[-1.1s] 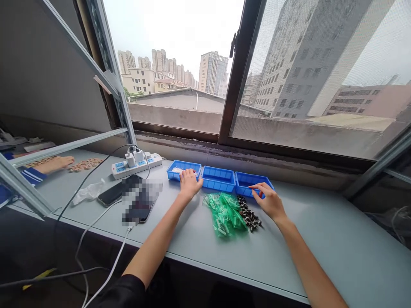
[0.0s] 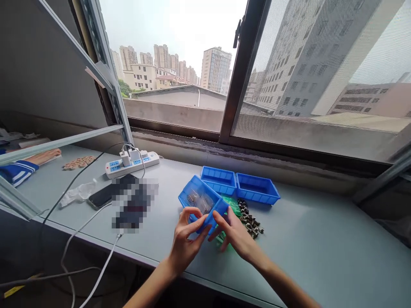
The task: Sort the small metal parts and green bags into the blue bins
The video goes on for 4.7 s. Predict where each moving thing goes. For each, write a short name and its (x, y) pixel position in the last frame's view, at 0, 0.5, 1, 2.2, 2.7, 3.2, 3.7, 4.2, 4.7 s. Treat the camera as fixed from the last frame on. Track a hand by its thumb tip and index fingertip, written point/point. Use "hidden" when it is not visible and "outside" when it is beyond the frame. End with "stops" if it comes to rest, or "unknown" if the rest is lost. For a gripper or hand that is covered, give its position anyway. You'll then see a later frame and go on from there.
blue plastic bin: (203, 204) (196, 203) (191, 199) (199, 189) (181, 172) stops
clear bag of metal parts: (200, 202) (192, 205) hidden (191, 202) stops
left hand: (209, 224)/(213, 218) (202, 235)/(203, 206) (193, 222)/(189, 203) (210, 202)/(215, 205) (188, 177)/(195, 178) (186, 189)/(184, 176) (237, 215)/(237, 196) (234, 212)/(238, 203) (231, 199)/(230, 202)
right hand: (211, 210)/(209, 209) (202, 206)/(205, 199) (195, 224)/(196, 201) (223, 189)/(221, 179) (245, 193)/(244, 183) (250, 196)/(248, 191) (245, 206)/(242, 203) stops

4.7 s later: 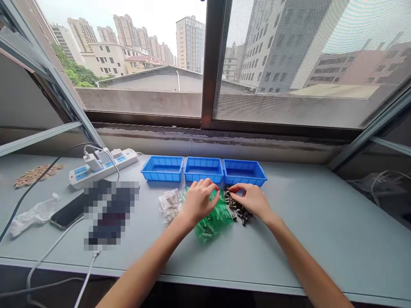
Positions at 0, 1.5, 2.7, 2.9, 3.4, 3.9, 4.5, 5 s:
small dark metal part: hidden hidden hidden (232, 188) (227, 188) (228, 187) (223, 185) (224, 184)
left hand: (217, 191)/(217, 194) (224, 187)/(223, 188) (212, 181)/(215, 186) (213, 182)/(216, 186) (226, 191)/(224, 190) (226, 189)/(225, 188) (224, 187)/(223, 187) (222, 187)/(220, 187)
right hand: (231, 192)/(228, 193) (224, 188)/(219, 183) (235, 191)/(230, 190) (235, 191)/(231, 189) (226, 186)/(226, 181) (229, 185)/(228, 182) (225, 190)/(219, 182) (226, 184)/(222, 183)

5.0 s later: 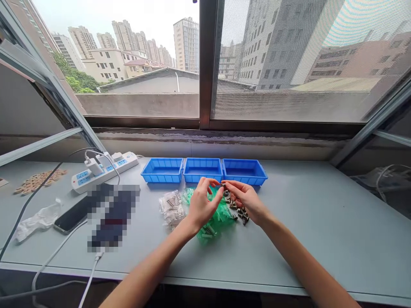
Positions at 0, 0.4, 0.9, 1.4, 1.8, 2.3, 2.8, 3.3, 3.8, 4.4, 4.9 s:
small dark metal part: (223, 184) (237, 176) hidden hidden hidden hidden hidden hidden hidden hidden hidden
small dark metal part: hidden hidden hidden hidden hidden (226, 191) (225, 189) (221, 187) (219, 187) (241, 169) hidden
left hand: (221, 188)/(220, 187) (209, 185)/(205, 173) (197, 178)/(183, 168) (193, 177)/(182, 168) (206, 180)/(209, 174) (221, 194)/(224, 195) (216, 190)/(219, 187) (220, 189)/(220, 187) (218, 185)/(218, 187) (197, 176)/(199, 174) (190, 178)/(188, 173)
right hand: (225, 184)/(221, 183) (236, 176)/(234, 174) (234, 182)/(232, 175) (232, 183)/(230, 176) (228, 189)/(227, 187) (227, 192)/(224, 193) (226, 190)/(224, 184) (222, 185)/(222, 180) (219, 189)/(216, 185) (242, 172)/(238, 168) (252, 175)/(249, 176)

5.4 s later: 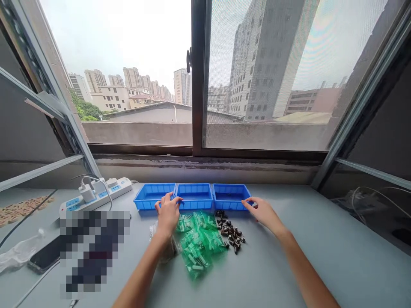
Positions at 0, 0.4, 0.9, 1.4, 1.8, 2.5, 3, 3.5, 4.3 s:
small dark metal part: hidden hidden hidden hidden hidden (225, 218) (218, 215) (215, 216) (214, 218)
left hand: (177, 204)/(184, 202) (175, 203)/(182, 200) (182, 205)/(184, 199) (195, 210)/(199, 202) (203, 215)/(208, 212) (207, 219)/(211, 220) (215, 224)/(215, 218) (216, 219)/(216, 217) (216, 218)/(215, 218)
right hand: (242, 201)/(242, 205) (243, 203)/(244, 204) (240, 202)/(241, 200) (225, 220)/(225, 221) (228, 223)/(226, 225) (227, 220)/(225, 219) (218, 216)/(218, 212) (214, 216)/(210, 215) (213, 222)/(209, 225)

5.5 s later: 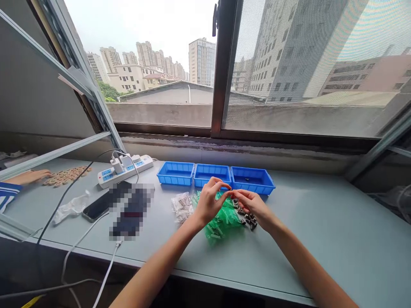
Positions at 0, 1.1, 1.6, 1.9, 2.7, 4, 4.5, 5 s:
small dark metal part: (232, 192) (253, 179) (255, 178) (254, 179) hidden hidden hidden hidden
left hand: (231, 192)/(230, 191) (219, 183)/(221, 182) (216, 183)/(218, 183) (218, 184)/(220, 185) (220, 183)/(223, 182) (221, 186)/(224, 189) (233, 196)/(230, 193) (236, 191)/(230, 191)
right hand: (232, 192)/(228, 197) (253, 178)/(253, 179) (254, 178)/(255, 178) (253, 179)/(254, 178) (242, 194)/(239, 193) (240, 197)/(237, 197) (236, 191)/(233, 189) (235, 190)/(231, 189)

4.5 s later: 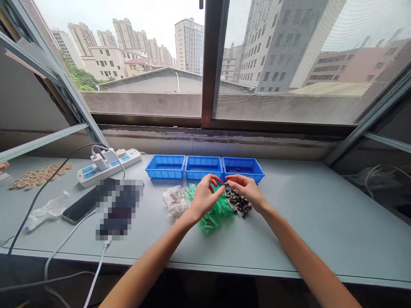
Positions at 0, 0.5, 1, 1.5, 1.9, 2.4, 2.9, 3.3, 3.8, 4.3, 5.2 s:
small dark metal part: (226, 181) (226, 181) (224, 179) (223, 180) (248, 165) (245, 166) hidden hidden hidden hidden hidden
left hand: (224, 186)/(222, 184) (227, 182)/(222, 182) (225, 179)/(223, 182) (224, 178)/(221, 185) (213, 169)/(213, 171) (213, 169)/(212, 172) (218, 172)/(218, 175) (217, 173)/(220, 175) (224, 180)/(223, 186) (227, 183)/(222, 189) (221, 178)/(223, 180)
right hand: (227, 182)/(224, 180) (226, 180)/(222, 179) (225, 181)/(221, 175) (224, 179)/(219, 181) (247, 165)/(245, 165) (245, 166)/(243, 168) (240, 173)/(235, 174) (232, 183)/(228, 184) (235, 184)/(233, 184) (235, 185)/(233, 185) (233, 184)/(229, 185)

